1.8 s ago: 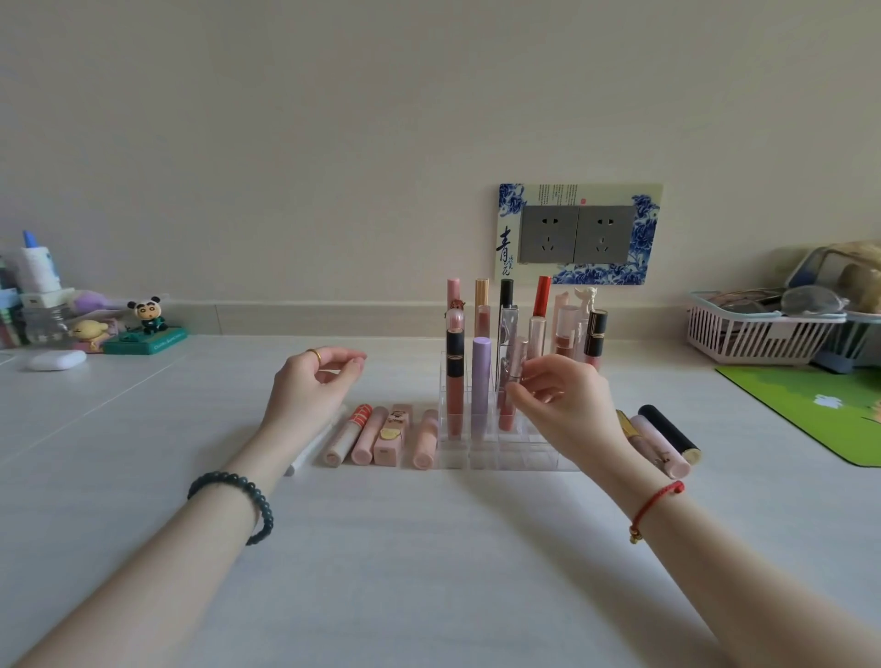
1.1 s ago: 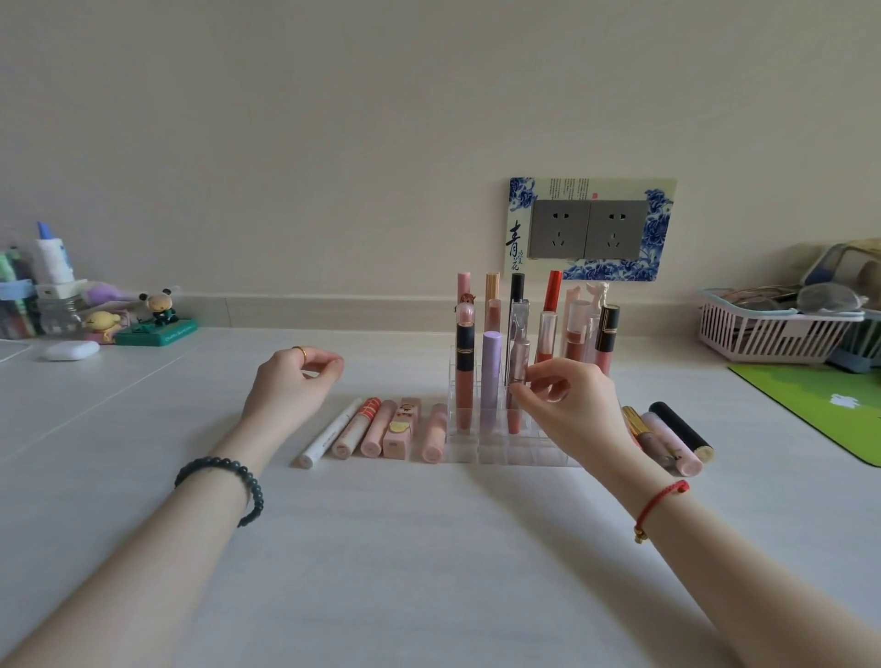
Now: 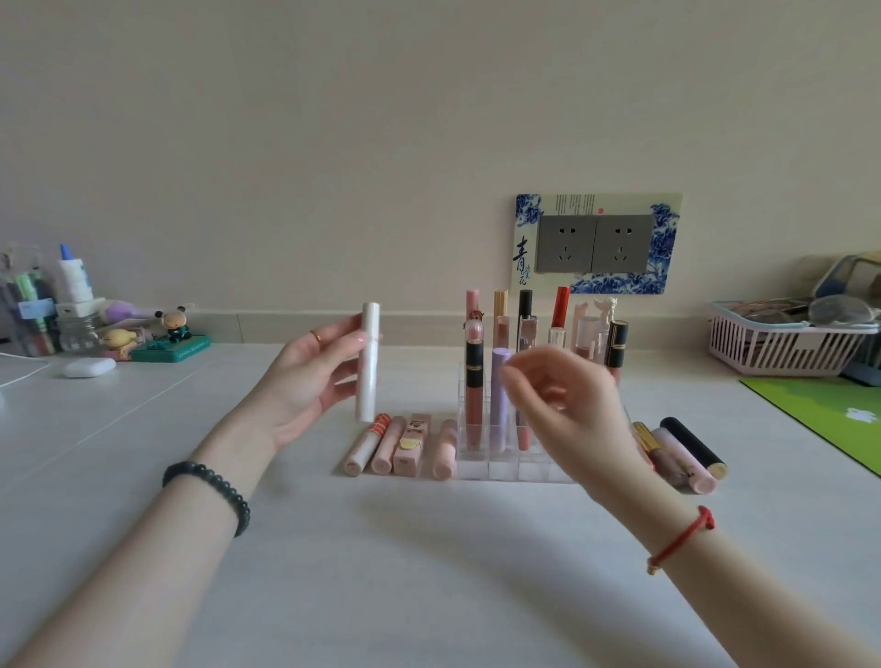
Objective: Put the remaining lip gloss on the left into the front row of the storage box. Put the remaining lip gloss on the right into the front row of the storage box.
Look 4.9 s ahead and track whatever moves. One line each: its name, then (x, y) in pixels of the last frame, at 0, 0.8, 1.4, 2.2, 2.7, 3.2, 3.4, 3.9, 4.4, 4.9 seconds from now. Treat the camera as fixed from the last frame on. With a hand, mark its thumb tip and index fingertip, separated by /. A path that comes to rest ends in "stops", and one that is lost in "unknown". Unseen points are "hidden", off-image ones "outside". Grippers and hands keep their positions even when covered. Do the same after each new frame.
slim white lip gloss tube: (368, 362) (588, 340) (565, 394) stops
black lipstick tube: (694, 446) (694, 446) (694, 446) (694, 446) (694, 446) (694, 446) (694, 446) (705, 438) (703, 345) (525, 403)
left hand: (369, 336)/(380, 319) (441, 358)/(443, 345) (403, 393)/(407, 384) (394, 395)/(400, 388) (376, 389)/(383, 384) (379, 405)/(381, 396) (384, 412)/(382, 402) stops
right hand: (498, 375)/(494, 378) (570, 352)/(580, 334) (555, 391)/(560, 382) (549, 396)/(558, 395) (548, 399)/(561, 394) (699, 316)/(691, 329) (685, 404)/(691, 401) (695, 428)/(705, 444) (701, 326)/(712, 295) (519, 398)/(540, 368)

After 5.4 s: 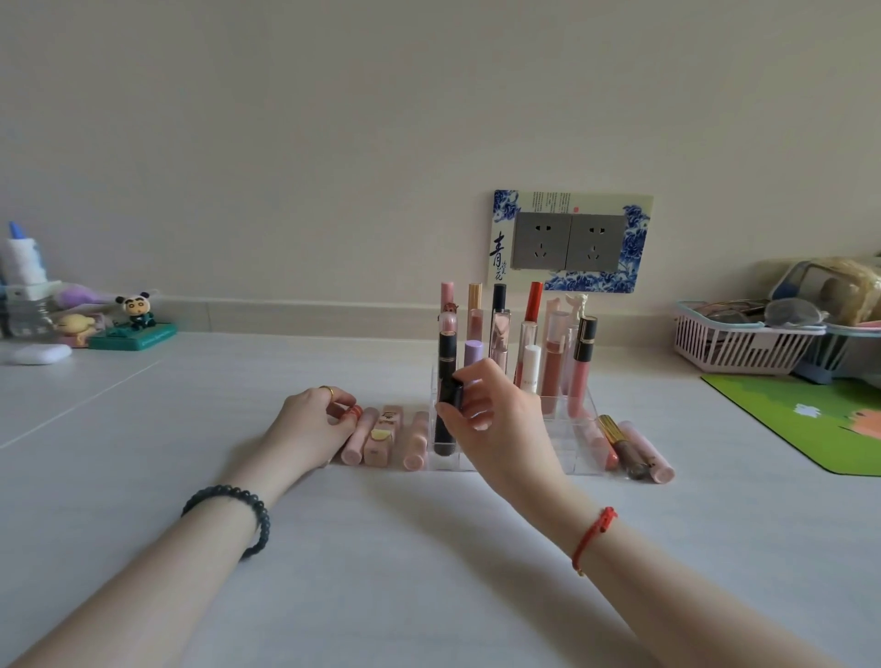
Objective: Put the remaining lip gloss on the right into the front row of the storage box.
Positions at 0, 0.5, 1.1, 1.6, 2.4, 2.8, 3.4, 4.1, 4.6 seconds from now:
rounded coral lip gloss tube: (602, 445) (602, 445) (602, 445) (604, 449) (647, 347) (573, 368) (558, 400) (555, 400) (549, 398)
right hand: (440, 403)/(450, 379) (436, 408)/(456, 386) (624, 399)/(626, 399) (581, 405)/(608, 417) (666, 297)/(667, 299) (578, 330)/(579, 314) (554, 365)/(558, 352) (555, 369)/(565, 354) (668, 312)/(668, 310)

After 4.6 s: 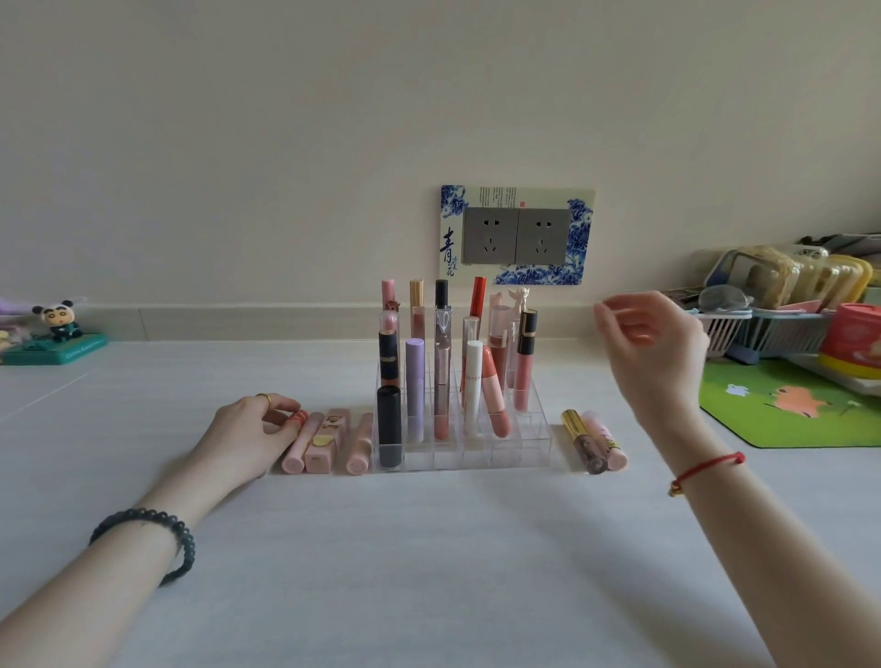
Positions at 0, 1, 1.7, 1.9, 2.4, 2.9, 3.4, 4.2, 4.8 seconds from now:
short gold-capped lip gloss: (584, 441) (576, 410) (530, 390) (526, 398) (520, 392) stops
red-and-white striped lip gloss: (295, 423) (295, 423) (295, 423) (295, 423) (287, 383) (390, 370) (431, 393) (417, 423) (421, 421)
frosted pink lip gloss tube: (301, 443) (301, 443) (301, 443) (301, 443) (301, 443) hidden hidden hidden (286, 418)
left hand: (300, 413)/(303, 405) (300, 415)/(304, 407) (301, 413)/(303, 403) (302, 412)/(302, 403) (291, 358)/(282, 329) (383, 364)/(387, 318) (373, 357)/(372, 334) (317, 412)/(330, 398) (294, 385)/(298, 373)
right hand: (601, 302)/(602, 301) (571, 372)/(595, 402) (528, 359)/(531, 360) (522, 366)/(527, 367) (613, 311)/(579, 339) (455, 377)/(452, 350) (420, 397)/(425, 378) (410, 414)/(416, 413) (414, 411)/(425, 416)

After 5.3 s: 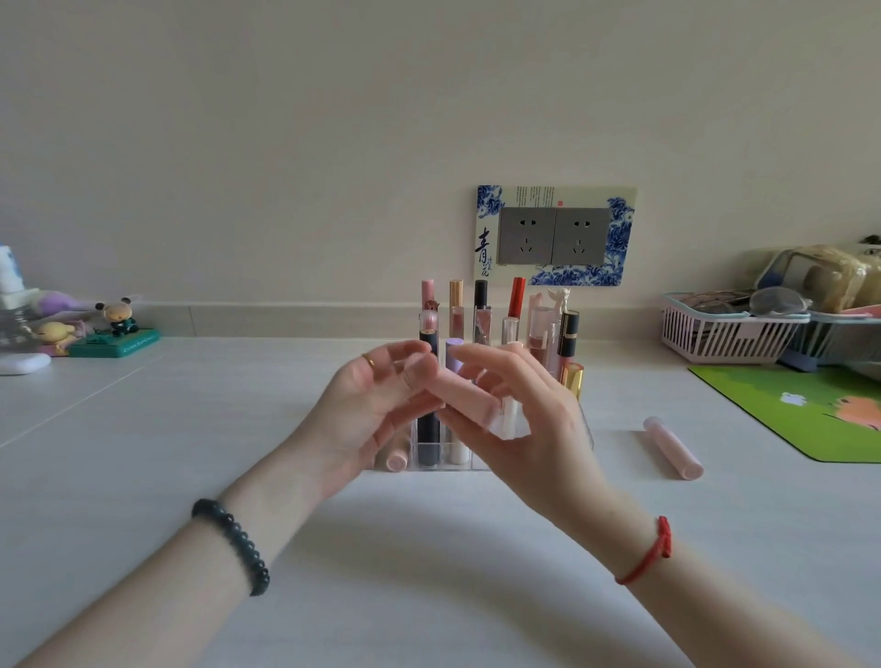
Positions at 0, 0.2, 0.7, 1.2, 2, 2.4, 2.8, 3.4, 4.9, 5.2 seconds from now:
frosted pink lip gloss tube: (453, 390) (488, 363) (526, 356) (513, 377) (485, 423) (487, 428) stops
frosted pink lip gloss tube: (673, 449) (673, 449) (673, 449) (673, 449) (673, 449) (673, 449) (673, 449) (647, 328) (517, 432) (517, 432)
square pink cartoon lip gloss: (367, 440) (367, 440) (367, 440) (367, 440) (367, 440) (367, 440) (367, 440) (376, 430) (468, 368) (513, 372)
left hand: (435, 374)/(436, 354) (422, 355)/(422, 344) (366, 363)/(368, 358) (370, 398)/(366, 377) (362, 405)/(358, 387) (365, 408)/(358, 389) (376, 410)/(363, 397) (395, 416)/(375, 399) (469, 391)/(463, 344) (487, 404)/(482, 361)
right hand: (439, 403)/(447, 348) (475, 376)/(489, 340) (531, 365)/(534, 355) (500, 390)/(505, 362) (477, 411)/(486, 403) (470, 420)/(487, 409) (664, 405)/(679, 398) (638, 311)/(650, 280) (501, 372)/(496, 337) (517, 356)/(520, 328)

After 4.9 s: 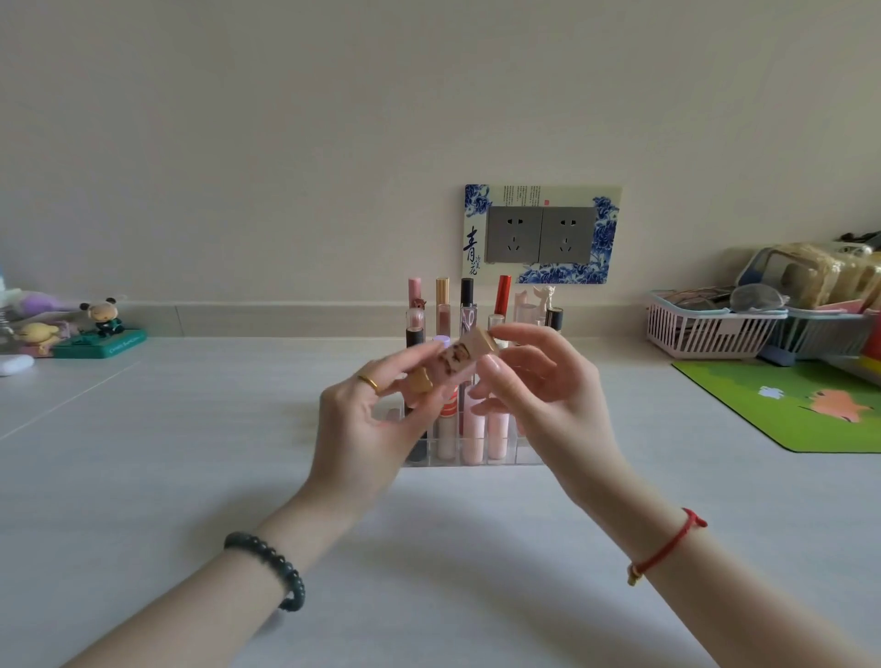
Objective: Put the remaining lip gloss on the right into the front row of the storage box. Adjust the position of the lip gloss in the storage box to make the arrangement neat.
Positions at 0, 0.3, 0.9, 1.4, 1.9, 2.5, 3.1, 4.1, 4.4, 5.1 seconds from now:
square pink cartoon lip gloss: (449, 362) (492, 366) (536, 400) (528, 421) stops
frosted pink lip gloss tube: (387, 438) (387, 438) (387, 438) (387, 437) (400, 369) (483, 412) (572, 370) (558, 421) stops
left hand: (453, 386)/(447, 340) (471, 399)/(466, 357) (396, 447)/(391, 414) (407, 471)/(396, 401) (430, 427)/(405, 299) (501, 474)/(491, 349) (576, 369)/(588, 344) (528, 384)/(541, 342) (540, 388)/(540, 351) (463, 326)/(469, 310)
right hand: (483, 367)/(479, 334) (499, 352)/(503, 325) (537, 379)/(525, 354) (526, 398)/(515, 376) (525, 355)/(524, 334) (489, 388)/(479, 373) (567, 355)/(573, 335) (555, 392)/(561, 378) (554, 402)/(566, 388) (557, 348)/(542, 335)

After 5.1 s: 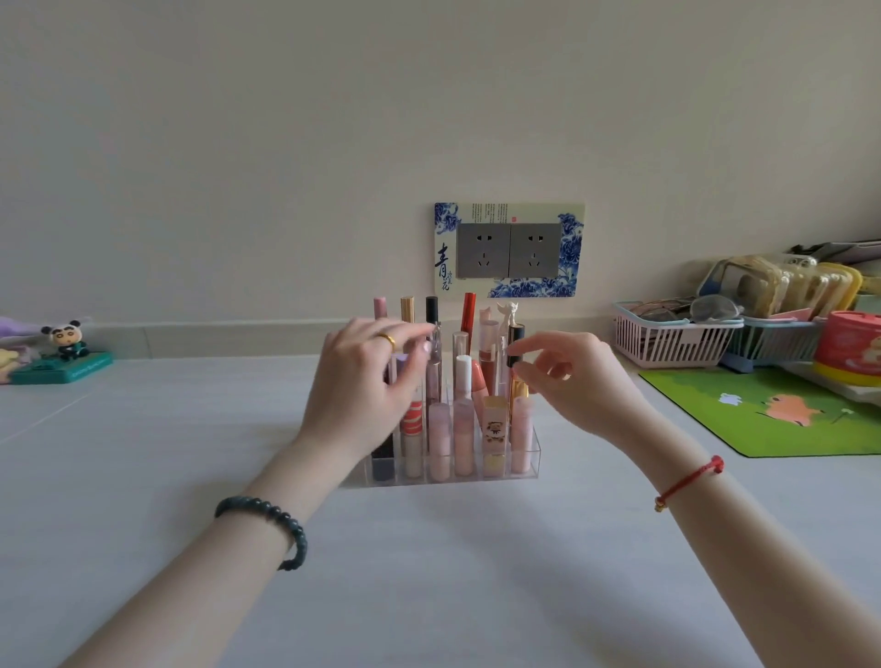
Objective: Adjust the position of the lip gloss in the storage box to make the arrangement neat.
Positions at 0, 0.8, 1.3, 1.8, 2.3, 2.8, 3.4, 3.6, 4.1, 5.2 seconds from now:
left hand: (423, 345)/(429, 329) (346, 364)/(365, 349) (349, 371)/(368, 356) (348, 372)/(366, 356) (347, 372)/(366, 356) (348, 373)/(367, 357) (342, 373)/(362, 356) (337, 374)/(355, 357) stops
right hand: (517, 363)/(503, 351) (489, 364)/(474, 357) (487, 371)/(488, 362) (483, 370)/(484, 362) (481, 372)/(484, 361) (482, 373)/(487, 366) (491, 266)/(488, 264) (464, 280)/(463, 277) (449, 295)/(447, 292) (443, 293)/(441, 291)

